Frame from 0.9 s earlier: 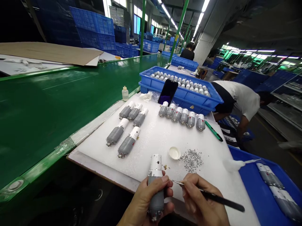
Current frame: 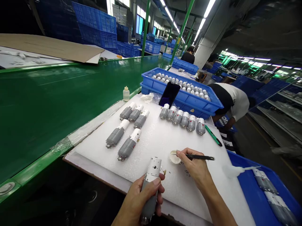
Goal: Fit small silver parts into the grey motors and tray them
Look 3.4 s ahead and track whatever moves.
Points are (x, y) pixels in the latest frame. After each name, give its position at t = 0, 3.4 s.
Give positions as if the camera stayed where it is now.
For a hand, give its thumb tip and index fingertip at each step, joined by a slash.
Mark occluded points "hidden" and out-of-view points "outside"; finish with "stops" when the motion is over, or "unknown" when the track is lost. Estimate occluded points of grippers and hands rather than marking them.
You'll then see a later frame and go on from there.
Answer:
grey and white motor: (151, 190) (160, 201)
black tweezers: (194, 156) (226, 204)
left hand: (159, 177)/(163, 178) (164, 179)/(179, 195)
right hand: (176, 149)/(182, 161) (202, 182)/(203, 191)

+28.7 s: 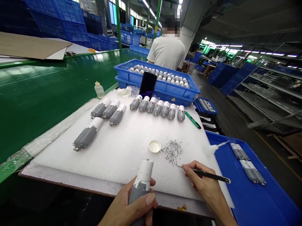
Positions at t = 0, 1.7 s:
grey and white motor: (141, 191) (137, 186)
black tweezers: (206, 174) (190, 192)
left hand: (158, 191)/(155, 185) (149, 174)/(151, 171)
right hand: (182, 165)/(185, 175) (162, 174)/(167, 189)

